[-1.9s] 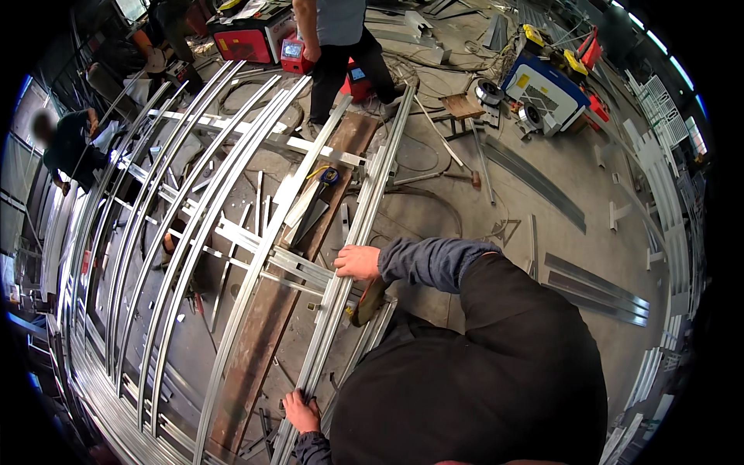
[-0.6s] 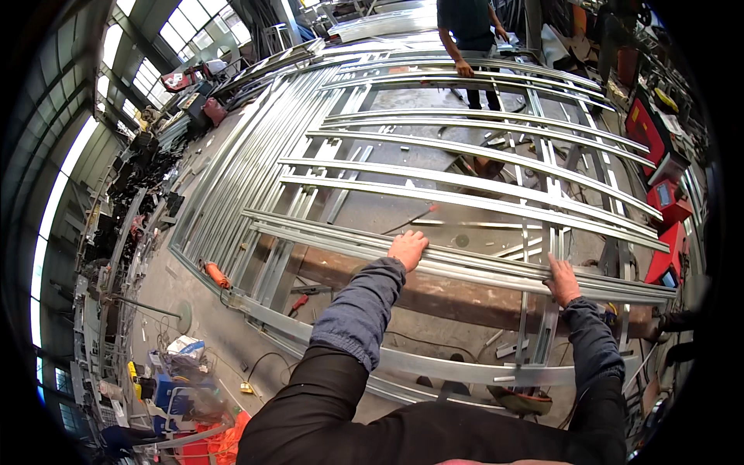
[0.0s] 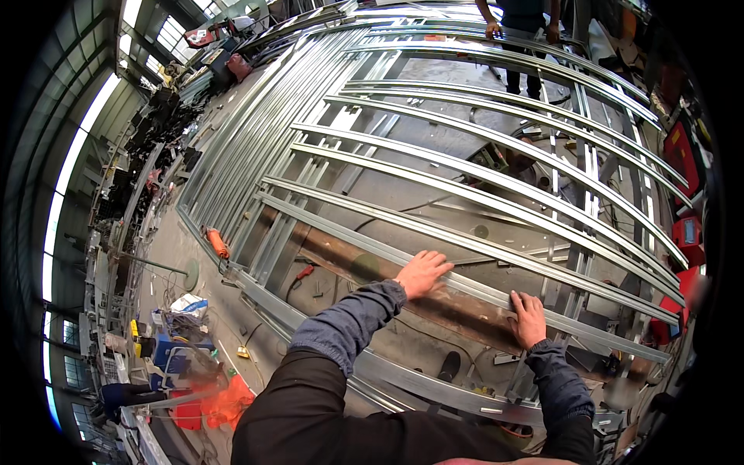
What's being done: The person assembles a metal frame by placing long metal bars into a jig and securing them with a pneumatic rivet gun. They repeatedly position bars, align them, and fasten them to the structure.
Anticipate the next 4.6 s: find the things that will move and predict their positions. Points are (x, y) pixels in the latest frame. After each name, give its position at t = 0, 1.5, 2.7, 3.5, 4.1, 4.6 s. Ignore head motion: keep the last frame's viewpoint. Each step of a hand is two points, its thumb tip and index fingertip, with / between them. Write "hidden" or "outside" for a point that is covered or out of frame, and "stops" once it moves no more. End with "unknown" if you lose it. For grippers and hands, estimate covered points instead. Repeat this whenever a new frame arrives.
long galvanized metal bar: (460, 287) (396, 315) (413, 384) (486, 405) (426, 394) (415, 387)
long galvanized metal bar: (463, 280) (403, 278) stops
left hand: (439, 278)/(451, 258) (407, 329)/(402, 318) (406, 386)/(403, 380) (386, 383)/(389, 376) (376, 389)/(386, 380) (374, 388)/(381, 374)
right hand: (514, 320)/(516, 292) (536, 369)/(543, 363) (518, 419)/(531, 419) (491, 421)/(503, 419) (497, 425)/(506, 418) (511, 358)/(518, 347)

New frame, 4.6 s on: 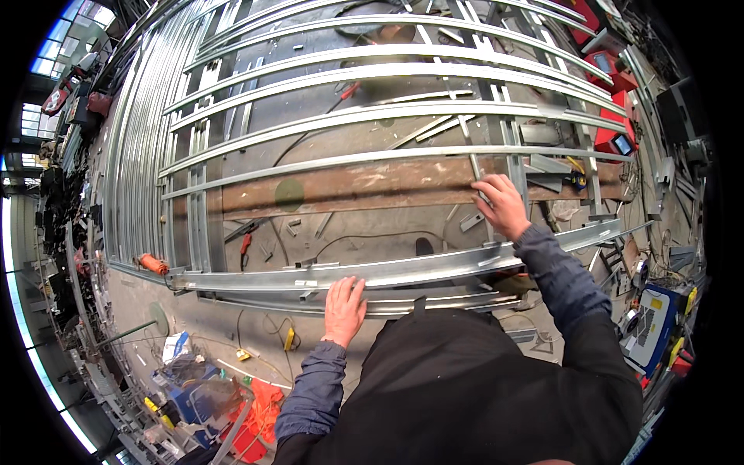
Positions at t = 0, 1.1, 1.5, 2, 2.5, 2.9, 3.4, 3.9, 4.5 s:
long galvanized metal bar: (401, 277) (358, 284) stops
long galvanized metal bar: (389, 155) (349, 252) (367, 263) (363, 264) (369, 265) (425, 261) (461, 255) (493, 243) (507, 228)
left hand: (363, 301)/(361, 282) (349, 278)/(332, 256) (345, 277)/(337, 265) (341, 284)/(334, 273) (337, 291)/(336, 275) (330, 292)/(332, 276) (323, 292)/(323, 273) (326, 285)/(325, 268) (321, 278)/(322, 264)
right hand: (476, 199)/(476, 186) (503, 245)/(518, 239) (493, 256)/(509, 249) (485, 266)/(493, 257) (481, 271)/(480, 259) (479, 276)/(477, 258) (469, 274)/(468, 259) (489, 274)/(496, 253) (513, 253)/(520, 239)

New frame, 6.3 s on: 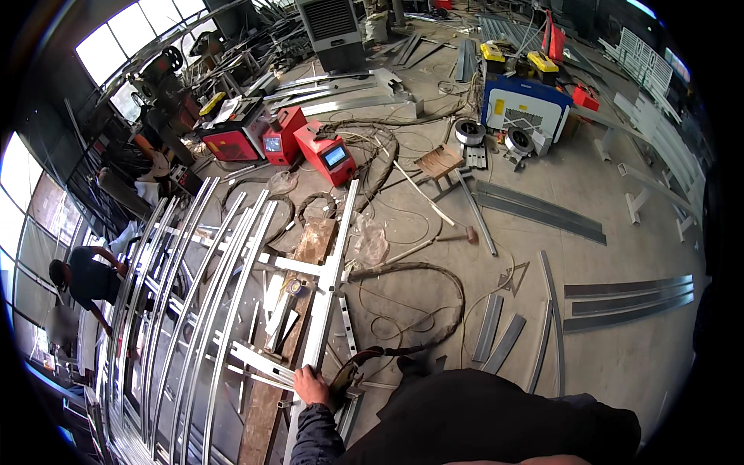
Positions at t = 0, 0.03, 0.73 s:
right hand: (516, 399)/(517, 398) (517, 396)/(518, 395) (498, 340)/(500, 342)

